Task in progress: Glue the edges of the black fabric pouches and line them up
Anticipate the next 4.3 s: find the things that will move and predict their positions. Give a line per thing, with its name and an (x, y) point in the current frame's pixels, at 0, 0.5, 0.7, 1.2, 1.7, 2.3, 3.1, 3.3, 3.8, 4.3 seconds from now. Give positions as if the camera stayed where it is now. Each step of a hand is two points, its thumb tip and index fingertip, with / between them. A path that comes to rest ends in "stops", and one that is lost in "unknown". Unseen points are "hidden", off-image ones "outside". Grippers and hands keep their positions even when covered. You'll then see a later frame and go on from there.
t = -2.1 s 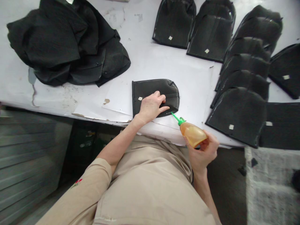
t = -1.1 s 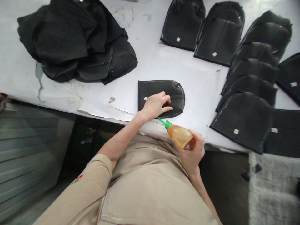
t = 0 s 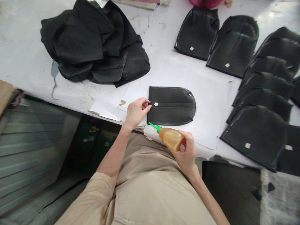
glue squeeze bottle with green nozzle: (171, 138) (196, 137) (213, 140) (235, 146) (256, 154) (273, 173) (270, 172) (261, 164) (220, 133) (209, 120)
black fabric pouch: (171, 106) (171, 106) (172, 107) (177, 110) (188, 116) (255, 34) (238, 60) (234, 60) stops
left hand: (150, 106)/(150, 104) (151, 105)/(149, 104) (150, 103)/(148, 105) (158, 103)/(151, 103) (176, 115)/(178, 108) (266, 37)/(264, 24) (225, 81)/(225, 76) (217, 91)/(216, 86) (144, 80)/(146, 73) (141, 68)/(140, 70)
right hand: (167, 142)/(178, 132) (197, 138)/(198, 131) (215, 141)/(214, 135) (240, 147)/(235, 140) (267, 157)/(256, 149) (286, 176)/(271, 167) (281, 176)/(267, 168) (269, 167)/(257, 160) (223, 134)/(222, 131) (211, 122)/(215, 120)

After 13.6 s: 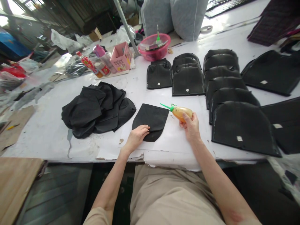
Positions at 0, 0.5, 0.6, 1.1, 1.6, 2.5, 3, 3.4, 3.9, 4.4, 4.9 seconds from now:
glue squeeze bottle with green nozzle: (181, 114) (190, 112) (190, 112) (188, 113) (187, 113) (186, 114) (185, 113) (185, 112) (184, 110) (178, 99) (176, 95)
black fabric pouch: (151, 122) (154, 130) (154, 128) (155, 130) (154, 127) (156, 130) (157, 125) (155, 119) (152, 115) stops
left hand: (149, 133)/(151, 134) (142, 103)/(145, 103) (144, 94)/(146, 93) (158, 126)/(157, 125) (155, 118)/(155, 118) (158, 115)/(158, 112) (162, 116)/(162, 110) (160, 110)/(161, 104) (157, 107)/(158, 102) (159, 113)/(157, 105) (162, 118)/(157, 105)
right hand: (183, 113)/(187, 114) (193, 111)/(194, 114) (193, 110)/(194, 114) (191, 111)/(193, 115) (190, 112)/(192, 115) (188, 112)/(192, 115) (186, 112)/(191, 115) (185, 111)/(190, 113) (182, 109)/(189, 110) (172, 100)/(184, 96) (171, 96)/(181, 90)

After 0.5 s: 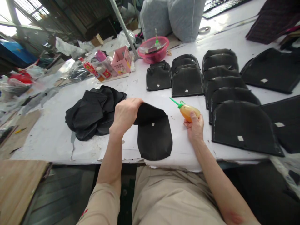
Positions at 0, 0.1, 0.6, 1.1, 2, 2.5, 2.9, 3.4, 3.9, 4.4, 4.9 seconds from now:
glue squeeze bottle with green nozzle: (189, 112) (189, 112) (188, 113) (187, 113) (186, 114) (184, 114) (185, 113) (183, 111) (177, 100) (175, 96) (174, 96)
black fabric pouch: (154, 131) (154, 128) (155, 131) (155, 128) (157, 131) (158, 126) (155, 120) (153, 116) stops
left hand: (142, 105)/(145, 104) (144, 96)/(145, 95) (159, 127)/(157, 125) (156, 119)/(156, 119) (159, 116)/(158, 113) (162, 117)/(162, 111) (160, 111)/(161, 105) (157, 108)/(158, 104) (159, 114)/(157, 106) (162, 119)/(157, 106) (162, 119)/(158, 106)
right hand: (192, 111)/(193, 114) (192, 111)/(194, 114) (190, 112)/(192, 115) (189, 112)/(192, 115) (187, 113)/(192, 115) (185, 112)/(190, 115) (184, 112)/(190, 113) (181, 110)/(189, 111) (171, 101)/(183, 97) (170, 97)/(180, 91) (170, 98)/(178, 92)

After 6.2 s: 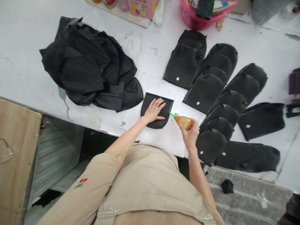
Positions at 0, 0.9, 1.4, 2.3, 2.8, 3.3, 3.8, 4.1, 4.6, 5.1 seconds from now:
glue squeeze bottle with green nozzle: (184, 122) (180, 134) (178, 136) (177, 139) (176, 140) (174, 143) (170, 143) (169, 143) (169, 143) (163, 141)
left hand: (164, 118)/(166, 104) (163, 118)/(166, 106) (159, 126)/(161, 123) (159, 124)/(161, 122) (158, 124)/(161, 121) (161, 122)/(163, 119) (162, 121)/(163, 119) stops
right hand: (180, 123)/(188, 119) (176, 135)/(185, 130) (174, 137)/(183, 132) (172, 140)/(181, 136) (172, 141)/(180, 138) (169, 142)/(180, 142) (165, 141)/(176, 142) (164, 142)/(174, 143) (164, 141)/(174, 143) (158, 140)/(168, 141)

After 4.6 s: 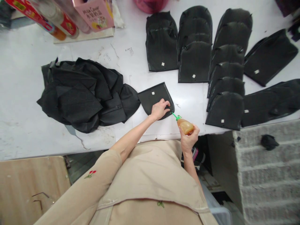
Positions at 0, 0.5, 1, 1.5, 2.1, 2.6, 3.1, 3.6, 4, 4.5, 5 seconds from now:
glue squeeze bottle with green nozzle: (186, 126) (179, 128) (175, 129) (170, 129) (173, 129) (188, 130) (186, 130) (187, 129) (185, 130) (180, 130) (174, 129)
black fabric pouch: (156, 101) (156, 100) (157, 99) (157, 99) (157, 99) (162, 98) (163, 99) (162, 101) stops
left hand: (169, 110)/(169, 107) (168, 109)/(168, 105) (158, 115)/(158, 109) (158, 114)/(158, 109) (159, 113)/(159, 109) (169, 108)/(168, 106) (170, 110)/(169, 106) (172, 111)/(169, 105) (172, 111)/(169, 105) (164, 112)/(164, 106) (165, 113)/(164, 105)
right hand: (180, 127)/(191, 124) (174, 129)/(184, 125) (170, 131)/(179, 126) (166, 132)/(175, 125) (168, 131)/(177, 126) (182, 131)/(194, 129) (180, 130)/(191, 127) (182, 129)/(192, 126) (179, 131)/(189, 128) (175, 131)/(185, 127) (169, 130)/(179, 126)

